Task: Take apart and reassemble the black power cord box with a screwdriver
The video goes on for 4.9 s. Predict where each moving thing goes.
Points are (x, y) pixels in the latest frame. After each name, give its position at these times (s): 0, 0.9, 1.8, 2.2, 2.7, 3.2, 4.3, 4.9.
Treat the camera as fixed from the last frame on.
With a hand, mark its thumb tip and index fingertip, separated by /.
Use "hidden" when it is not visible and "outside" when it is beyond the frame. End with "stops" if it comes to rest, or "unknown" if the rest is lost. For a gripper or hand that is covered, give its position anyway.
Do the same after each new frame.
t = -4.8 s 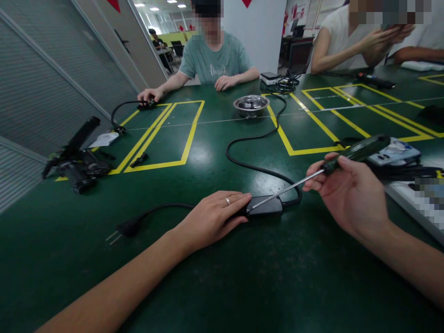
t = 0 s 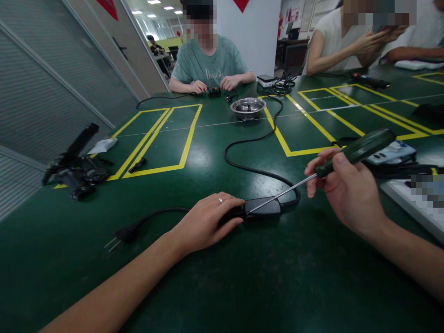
green-handled screwdriver: (321, 172) (323, 174) (321, 172) (325, 175) (310, 171) (318, 178) (325, 192) (323, 189)
black power cord with circuit board: (262, 208) (262, 208) (262, 208) (262, 208) (262, 208) (262, 208) (246, 200) (144, 180)
black box top cover: (263, 205) (263, 205) (263, 205) (263, 205) (263, 205) (263, 205) (249, 195) (144, 176)
black box bottom shell: (263, 216) (263, 216) (263, 216) (263, 216) (263, 216) (263, 216) (249, 206) (146, 184)
left hand: (238, 222)/(245, 205) (241, 230)/(256, 208) (242, 227)/(256, 207) (241, 227)/(256, 207) (242, 227)/(256, 207) (243, 231)/(256, 206) (246, 210)/(250, 185) (149, 188)/(147, 173)
right hand: (332, 157)/(321, 159) (344, 157)/(328, 157) (341, 160)/(327, 154) (334, 156)/(328, 161) (318, 155)/(312, 162) (317, 152)/(309, 163) (305, 169)/(307, 170) (305, 169)/(307, 169)

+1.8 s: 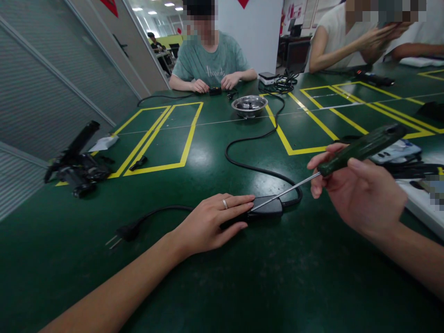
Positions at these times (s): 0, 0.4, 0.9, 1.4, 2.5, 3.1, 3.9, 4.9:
green-handled screwdriver: (325, 170) (329, 174) (313, 169) (321, 177) (326, 192) (325, 188) (333, 184) (333, 184)
black power cord with circuit board: (264, 206) (264, 206) (264, 206) (264, 206) (247, 198) (144, 178) (142, 184) (145, 180)
black box top cover: (266, 203) (266, 203) (266, 203) (266, 203) (251, 194) (145, 174) (218, 191) (297, 159)
black box bottom shell: (265, 215) (265, 215) (265, 215) (265, 215) (251, 205) (147, 182) (147, 187) (147, 187)
left hand: (243, 226)/(258, 206) (242, 225)/(258, 206) (243, 226)/(258, 206) (244, 230)/(257, 205) (247, 209)/(252, 183) (149, 186)/(148, 171) (219, 201)/(220, 182) (162, 179)/(153, 179)
right hand: (346, 158)/(331, 152) (339, 154)/(332, 159) (321, 154)/(315, 160) (320, 150)/(311, 162) (307, 168)/(309, 168) (307, 168)/(309, 167) (250, 214)/(246, 174) (303, 148)/(295, 149)

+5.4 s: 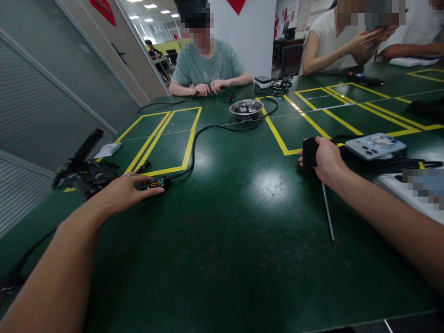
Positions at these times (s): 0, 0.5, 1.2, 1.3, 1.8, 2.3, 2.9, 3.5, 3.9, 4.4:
black power cord with circuit board: (151, 185) (141, 169) (132, 166) (130, 165) (152, 169) (207, 191) (248, 224) (251, 213) (252, 213) (253, 208)
black box top cover: (310, 152) (305, 157) (297, 165) stops
black box bottom shell: (154, 191) (154, 191) (153, 189) (153, 189) (246, 204) (253, 218) stops
left hand: (164, 187)/(156, 181) (157, 172)/(139, 169) (151, 164)/(134, 162) (149, 163)/(130, 162) (172, 170)/(154, 163) (222, 197)/(211, 185) (256, 242)/(253, 215) (247, 228)/(257, 205) stops
right hand: (315, 137)/(301, 140) (276, 169)/(274, 154) (146, 200)/(145, 191) (153, 195)/(157, 188) (259, 216)/(240, 206) (270, 238)/(253, 209) (274, 226)/(253, 216) (275, 215)/(262, 208) (274, 215)/(262, 210) (273, 211)/(265, 207)

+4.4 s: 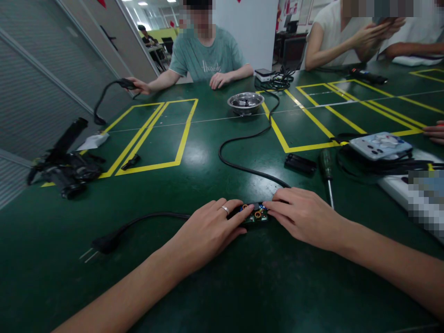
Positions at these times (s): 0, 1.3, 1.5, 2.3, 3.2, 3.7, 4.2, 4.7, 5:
black box top cover: (300, 165) (300, 165) (300, 165) (293, 170) (296, 174) (306, 153) (283, 195) (278, 199) (278, 198)
left hand: (244, 229)/(254, 208) (225, 219)/(230, 219) (227, 219)/(231, 220) (225, 220)/(228, 218) (225, 219)/(228, 217) stops
right hand: (274, 214)/(265, 209) (275, 214)/(272, 213) (274, 215)/(273, 215) (294, 178)/(289, 170) (298, 180)/(291, 167) (310, 157)/(304, 149) (288, 207)/(276, 182) (282, 215)/(269, 181) (280, 211)/(268, 173)

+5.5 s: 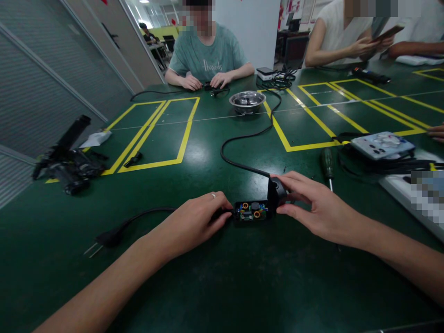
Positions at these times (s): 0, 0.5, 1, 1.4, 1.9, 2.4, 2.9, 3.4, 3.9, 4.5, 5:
green-handled screwdriver: (330, 180) (330, 180) (330, 180) (330, 180) (330, 180) (330, 180) (330, 180) (330, 180) (330, 180) (334, 172) (378, 136)
black box top cover: (277, 194) (277, 193) (277, 193) (259, 203) (249, 207) (248, 206) (251, 204) (255, 206) (261, 205) stops
black box bottom shell: (251, 220) (251, 220) (251, 220) (251, 220) (251, 220) (251, 220) (252, 214) (256, 215) (262, 218) stops
left hand: (229, 216)/(231, 213) (229, 216)/(230, 213) (228, 217)/(232, 213) (228, 217)/(232, 213) (228, 217)/(230, 215) (232, 225)/(237, 203) (245, 222)/(244, 197) (247, 220)/(254, 199) (249, 231)/(255, 210) (243, 224)/(256, 210) (243, 224)/(257, 209)
right hand: (279, 210)/(265, 176) (280, 206)/(266, 175) (279, 208)/(266, 177) (272, 219)/(257, 190) (264, 221)/(247, 204) (262, 216)/(246, 206) (266, 214)/(254, 199) (266, 217)/(254, 199) (314, 155)/(323, 153) (320, 152)/(332, 164) (372, 109)/(382, 114)

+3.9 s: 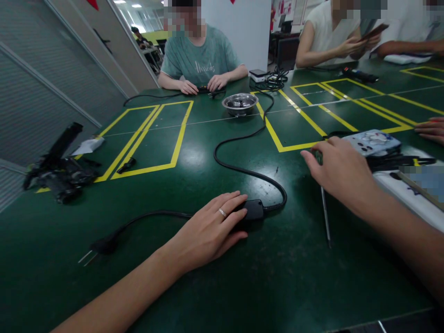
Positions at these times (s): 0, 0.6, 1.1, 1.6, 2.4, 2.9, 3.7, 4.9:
green-handled screwdriver: (321, 180) (322, 171) (355, 137) (348, 140) (338, 145) (353, 159) (348, 161) (337, 161)
small black screw: (277, 169) (277, 169) (277, 169) (277, 169) (274, 171) (260, 196) (263, 202) (262, 203)
left hand: (242, 232)/(247, 212) (235, 226)/(248, 212) (236, 226)/(249, 211) (235, 226)/(249, 212) (238, 230)/(256, 217) (243, 226)/(261, 214) stops
right hand: (303, 156)/(312, 153) (310, 152)/(321, 163) (353, 110)/(363, 114) (342, 123)/(353, 118) (334, 128)/(344, 125) (361, 134)/(370, 133) (353, 137)/(362, 142) (338, 136)/(336, 148)

